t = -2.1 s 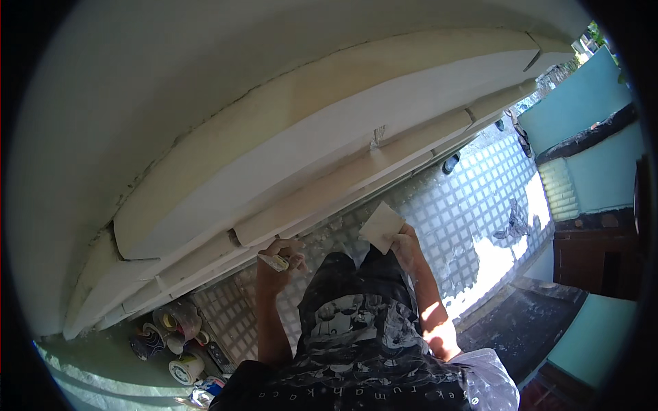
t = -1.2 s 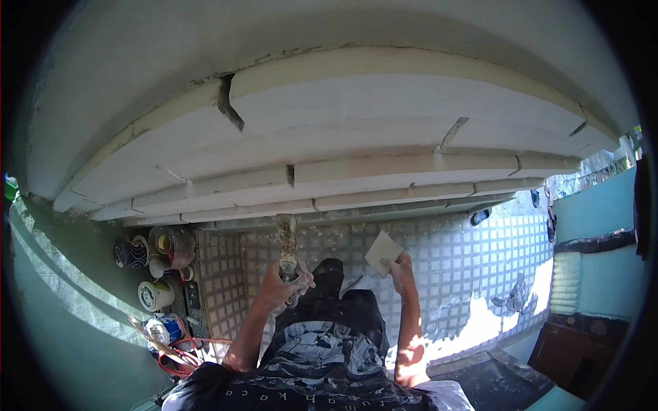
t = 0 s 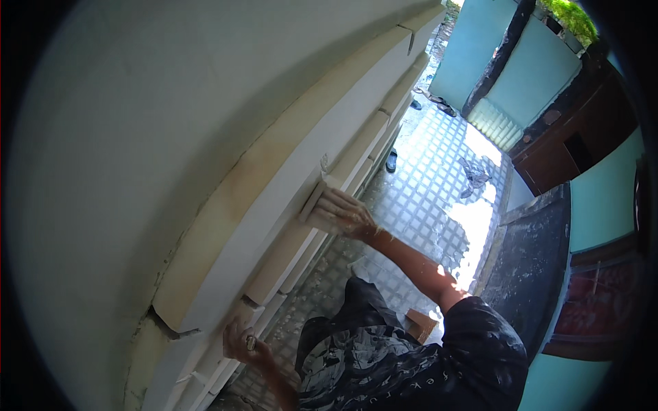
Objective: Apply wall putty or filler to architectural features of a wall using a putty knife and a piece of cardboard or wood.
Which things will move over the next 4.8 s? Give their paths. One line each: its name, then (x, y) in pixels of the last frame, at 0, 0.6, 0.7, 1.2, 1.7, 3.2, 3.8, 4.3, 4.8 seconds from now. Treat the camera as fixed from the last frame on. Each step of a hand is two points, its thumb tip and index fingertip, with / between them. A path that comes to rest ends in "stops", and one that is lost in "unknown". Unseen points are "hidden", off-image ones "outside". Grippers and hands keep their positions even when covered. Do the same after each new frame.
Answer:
narrow putty knife: (251, 343) (255, 339) (254, 338) (265, 334) (272, 337) (290, 233) (286, 254) (291, 242) (291, 235)
folded dusty sandpaper sheet: (320, 207) (400, 132) (391, 144) (346, 199) (295, 283) (401, 241) (397, 112) (357, 160) (390, 111)
left hand: (245, 333)/(249, 333) (248, 331)/(243, 328) (248, 329)/(243, 326) (262, 332)/(261, 327) (267, 332)/(269, 326) (310, 235)/(302, 226) (310, 246)/(297, 253) (314, 236)/(300, 240) (311, 231)/(301, 232)
right hand: (329, 222)/(317, 208) (391, 140)/(393, 129) (383, 150)/(387, 145) (341, 200)/(346, 188) (294, 287)/(289, 279) (396, 241)/(401, 237) (395, 118)/(397, 110) (356, 170)/(359, 150) (385, 123)/(390, 107)

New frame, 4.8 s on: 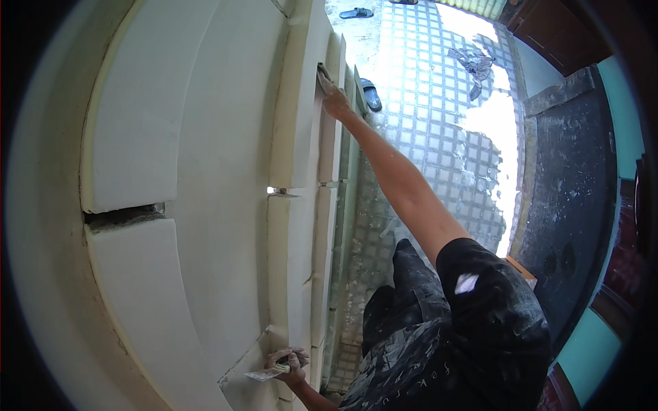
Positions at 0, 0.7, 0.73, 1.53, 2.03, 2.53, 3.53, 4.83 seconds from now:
narrow putty knife: (276, 370) (282, 371) (282, 372) (283, 370) (292, 402) (294, 402) (267, 350) (273, 349)
folded dusty sandpaper sheet: (324, 78) (342, 48) (333, 60) (338, 229) (319, 305) (375, 305) (365, 194) (329, 263)
left hand: (290, 355)/(284, 352) (296, 353)/(288, 349) (296, 355)/(288, 350) (297, 353)/(292, 350) (305, 393)/(300, 389) (311, 399)/(305, 388) (278, 336)/(272, 335) (282, 335)/(276, 338)
right hand: (327, 99)/(320, 73) (342, 64)/(339, 53) (335, 67)/(331, 57) (337, 239)/(337, 223) (323, 309)/(315, 302) (371, 308)/(371, 298) (366, 201)/(359, 190) (335, 262)/(323, 259)

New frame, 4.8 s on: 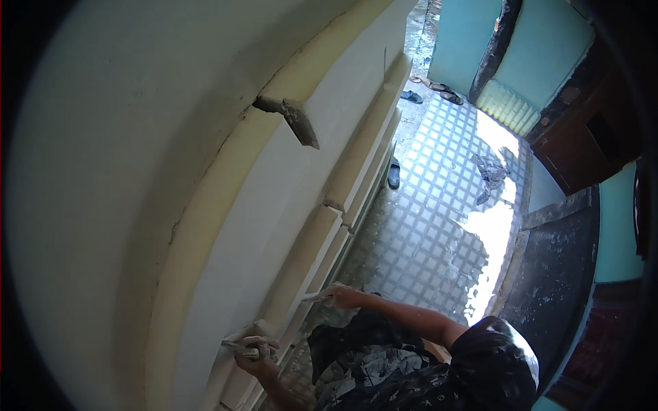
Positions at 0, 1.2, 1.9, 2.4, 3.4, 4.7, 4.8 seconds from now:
narrow putty knife: (246, 350) (243, 398) (249, 365) (265, 347) (274, 352) (284, 339) (285, 335)
folded dusty sandpaper sheet: (317, 297) (295, 329) (343, 298) (365, 253) (374, 171) (344, 233) (321, 276)
left hand: (261, 340)/(253, 341) (259, 392)/(250, 381) (268, 359)/(256, 347) (285, 343)/(278, 337) (282, 348)/(280, 347) (290, 346)/(275, 330) (291, 344)/(275, 328)
right hand: (323, 298)/(313, 292) (299, 330)/(295, 329) (336, 292)/(343, 286) (360, 247)/(367, 242) (373, 162)/(371, 156) (335, 234)/(333, 225) (318, 277)/(313, 267)

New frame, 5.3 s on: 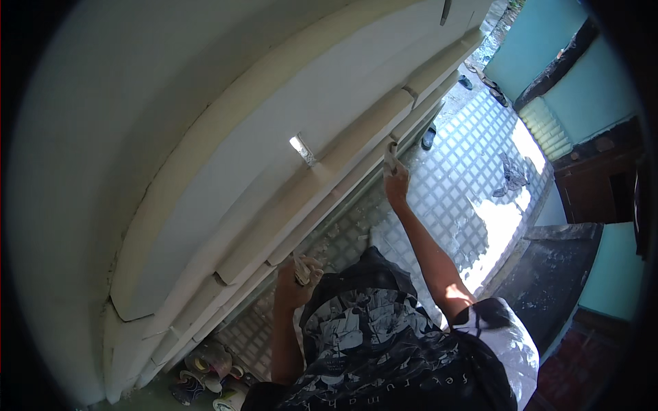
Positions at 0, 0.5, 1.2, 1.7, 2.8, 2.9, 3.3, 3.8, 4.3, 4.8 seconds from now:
narrow putty knife: (303, 269) (269, 281) (290, 286) (296, 298) (304, 360) (298, 357) (268, 341) (231, 341) (194, 333) (178, 338)
folded dusty sandpaper sheet: (391, 158) (302, 251) (325, 289) (331, 306) (336, 352) (333, 351) (306, 347) (338, 350) (348, 322) (333, 299)
left hand: (319, 274)/(314, 267) (283, 284)/(280, 278) (312, 300)/(302, 281) (315, 313)/(304, 299) (316, 368)/(314, 362) (311, 364)/(308, 360) (278, 352)/(276, 346) (231, 344)/(205, 326) (203, 340)/(161, 332) (188, 340)/(157, 332)
right hand: (382, 165)/(383, 158) (309, 256)/(304, 249) (324, 291)/(328, 273) (336, 303)/(336, 285) (346, 346)/(342, 335) (347, 346)/(343, 334) (319, 347)/(318, 332) (334, 349)/(340, 336) (345, 324)/(347, 308) (329, 303)/(326, 285)

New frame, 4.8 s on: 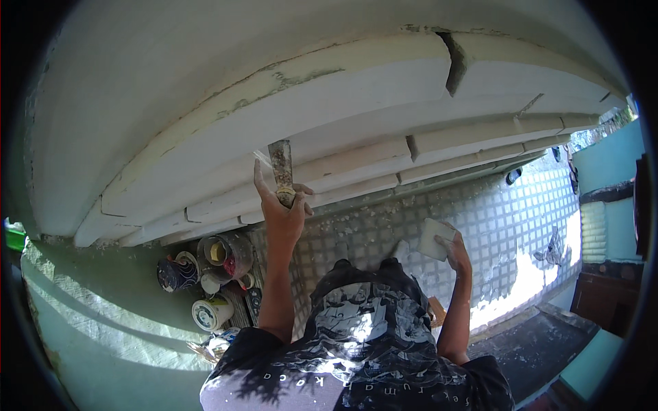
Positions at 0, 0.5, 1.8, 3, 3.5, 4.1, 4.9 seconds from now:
narrow putty knife: (285, 185) (292, 176) (314, 239) (341, 251) (324, 257) (274, 262) (267, 242)
folded dusty sandpaper sheet: (437, 239) (425, 262) (376, 198) (415, 172) (467, 166) (382, 198) (350, 196)
left hand: (297, 194)/(258, 164) (308, 185)/(274, 154) (332, 245)/(311, 217) (362, 252)/(345, 226) (339, 259)/(319, 239) (282, 261)/(272, 246) (273, 245)/(271, 228)
right hand: (434, 240)/(436, 224) (423, 261)/(427, 248) (384, 201)/(386, 181) (420, 180)/(423, 166) (461, 167)/(467, 162) (372, 201)/(378, 196) (342, 194)/(347, 186)

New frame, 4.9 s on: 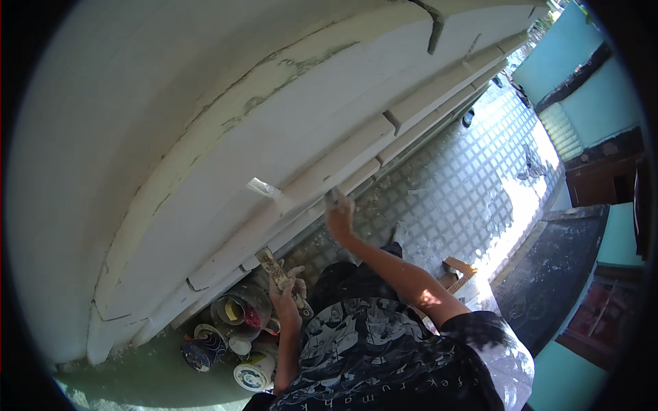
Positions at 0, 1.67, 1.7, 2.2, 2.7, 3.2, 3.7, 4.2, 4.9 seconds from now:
narrow putty knife: (282, 281) (294, 286) (289, 289) (282, 247) (265, 260) (284, 253) (292, 252) (309, 243) (307, 246)
folded dusty sandpaper sheet: (335, 199) (398, 148) (384, 164) (425, 137) (429, 110) (409, 132) (379, 156) (318, 217) (355, 197)
left hand: (290, 281)/(278, 265) (326, 268)/(305, 256) (318, 269)/(296, 257) (289, 252)/(267, 229) (271, 261)/(254, 248) (280, 254)/(287, 241) (290, 256)/(299, 241) (298, 249)/(305, 238) (297, 249)/(303, 240)
right hand: (327, 201)/(328, 191) (396, 153)/(389, 143) (395, 165)/(387, 157) (424, 141)/(426, 133) (426, 113)/(427, 103) (414, 134)/(412, 127) (376, 163)/(377, 152) (323, 221)/(306, 210) (349, 208)/(346, 190)

